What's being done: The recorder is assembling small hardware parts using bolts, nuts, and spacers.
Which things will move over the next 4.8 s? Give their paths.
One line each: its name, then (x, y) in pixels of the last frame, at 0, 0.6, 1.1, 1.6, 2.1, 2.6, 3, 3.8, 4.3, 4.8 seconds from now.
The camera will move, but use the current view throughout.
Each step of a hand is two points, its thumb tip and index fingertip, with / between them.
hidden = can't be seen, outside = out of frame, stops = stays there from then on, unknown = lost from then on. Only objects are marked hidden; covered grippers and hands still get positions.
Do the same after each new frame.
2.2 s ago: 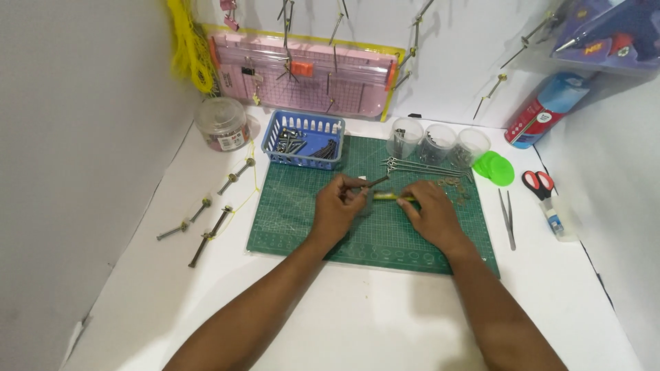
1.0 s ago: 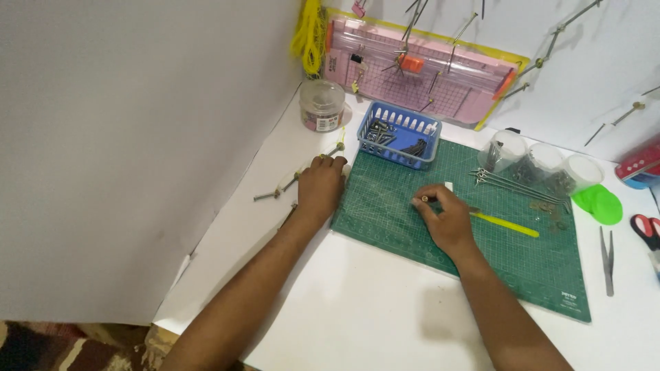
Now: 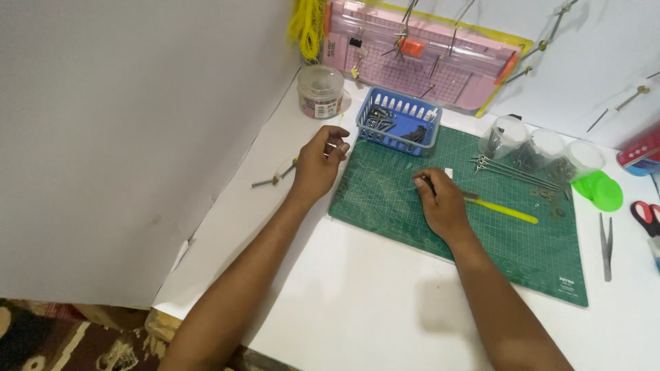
yellow wire brush: (500, 209) (500, 209) (500, 209) (500, 209) (500, 209) (500, 209) (516, 208) (598, 228) (608, 241) (608, 241)
long dark bolt: (429, 184) (450, 187) (478, 186) (514, 191) (542, 206) (549, 215) (555, 220) (620, 263) (571, 229) (518, 192)
pair of dark bolts tied on yellow thread: (310, 192) (332, 189) (366, 180) (406, 185) (421, 185) (429, 181) (430, 183) (433, 183) (417, 172) (419, 166)
left hand: (345, 145)/(345, 134) (402, 169)/(405, 152) (435, 172)/(439, 153) (408, 196)/(416, 159) (421, 190)/(421, 174) (432, 189)/(431, 171) (431, 194)/(430, 171) (438, 191)/(438, 165) (468, 206)/(479, 189) (474, 184)/(481, 169)
right hand: (418, 181)/(417, 177) (426, 191)/(433, 171) (456, 184)/(455, 180) (493, 189)/(493, 184) (525, 202)/(524, 197) (531, 210)/(534, 206) (532, 216)/(541, 208) (598, 255)/(604, 257) (613, 241)/(602, 242) (524, 183)/(523, 173)

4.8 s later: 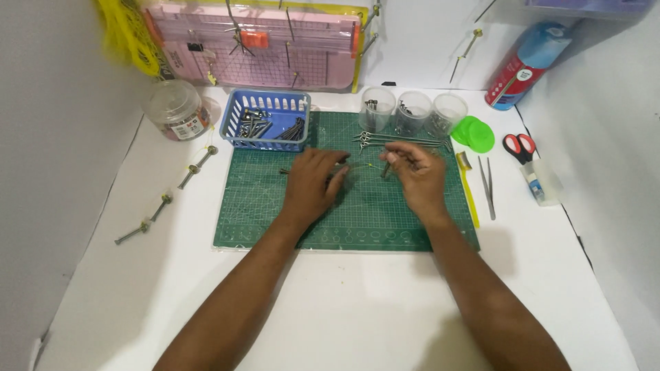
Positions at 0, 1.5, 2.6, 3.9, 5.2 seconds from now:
long dark bolt: (388, 167) (360, 175) (356, 178) (338, 164) (318, 151)
small metal nut: hidden (372, 175) (368, 179) (418, 167) hidden
left hand: (344, 173)/(345, 157) (346, 184)/(349, 173) (353, 186)/(345, 179) (335, 167)/(331, 161) (320, 159)/(313, 156)
right hand: (389, 157)/(387, 148) (367, 181)/(363, 173) (366, 183)/(362, 175) (425, 163)/(425, 154) (386, 159)/(385, 154)

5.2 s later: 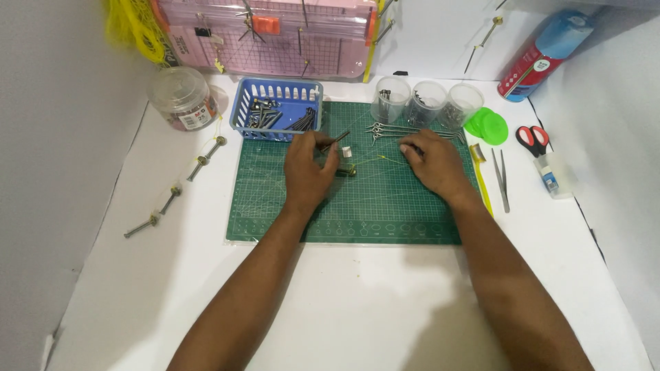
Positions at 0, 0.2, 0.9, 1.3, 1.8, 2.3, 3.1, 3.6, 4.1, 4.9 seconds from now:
long dark bolt: (334, 140) (343, 146) (364, 146) (367, 150) stops
pair of dark bolts tied on yellow thread: (344, 172) (348, 173) (300, 162) (299, 163) (299, 163) (298, 162) (300, 158) stops
left hand: (336, 148)/(328, 145) (344, 153)/(336, 148) (364, 151)/(363, 143) (364, 155)/(363, 145) (363, 155)/(362, 147) (363, 155)/(362, 147) (363, 154)/(362, 146) (364, 156)/(365, 145) (364, 157)/(369, 144) (372, 157)/(374, 145)
right hand: (402, 149)/(401, 143) (384, 153)/(384, 148) (381, 161)/(383, 156) (383, 161)/(384, 157) (377, 161)/(382, 154) (378, 159)/(382, 155) (381, 154)/(382, 152) (380, 155)/(382, 152) (380, 156)/(382, 151) (381, 153)/(383, 147)

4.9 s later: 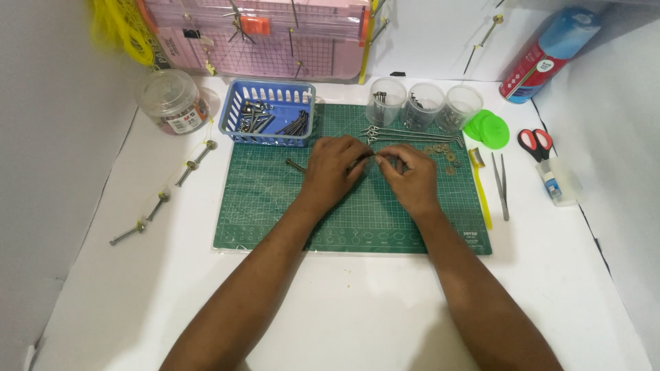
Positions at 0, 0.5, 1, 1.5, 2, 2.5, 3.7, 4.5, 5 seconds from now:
brown washer: (450, 171) (450, 171) (450, 171) (451, 171) (453, 172) (449, 171) (451, 166) (377, 155) (376, 158)
right hand: (378, 160)/(379, 153) (376, 160)/(379, 153) (451, 136)/(454, 126) (445, 147)/(446, 134) (454, 171)/(455, 164) (446, 172)/(450, 170) (450, 172)/(454, 169) (385, 154)/(380, 147) (382, 156)/(377, 150)

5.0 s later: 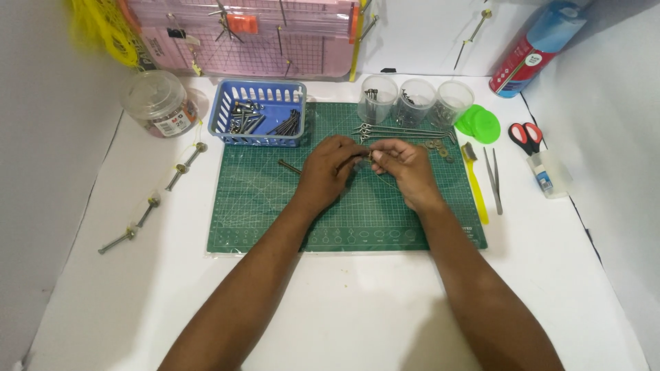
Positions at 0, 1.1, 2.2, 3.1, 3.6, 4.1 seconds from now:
right hand: (375, 154)/(370, 148) (394, 144)/(389, 133) (382, 154)/(380, 144) (374, 159)/(372, 149) stops

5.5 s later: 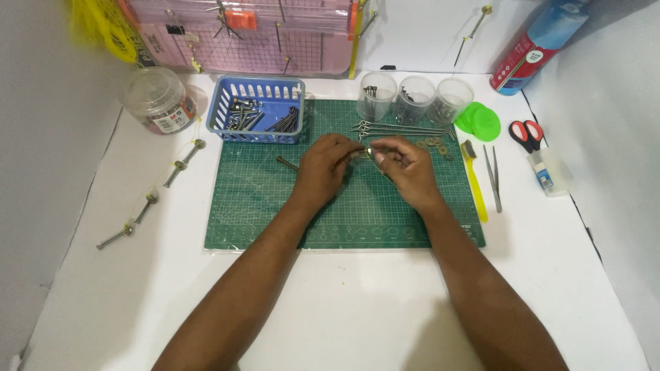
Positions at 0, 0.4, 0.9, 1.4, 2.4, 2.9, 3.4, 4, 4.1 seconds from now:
right hand: (378, 157)/(373, 144) (374, 160)/(373, 153) (373, 160)/(372, 152) (371, 162)/(369, 150) (375, 158)/(375, 160) (371, 164)/(371, 147) stops

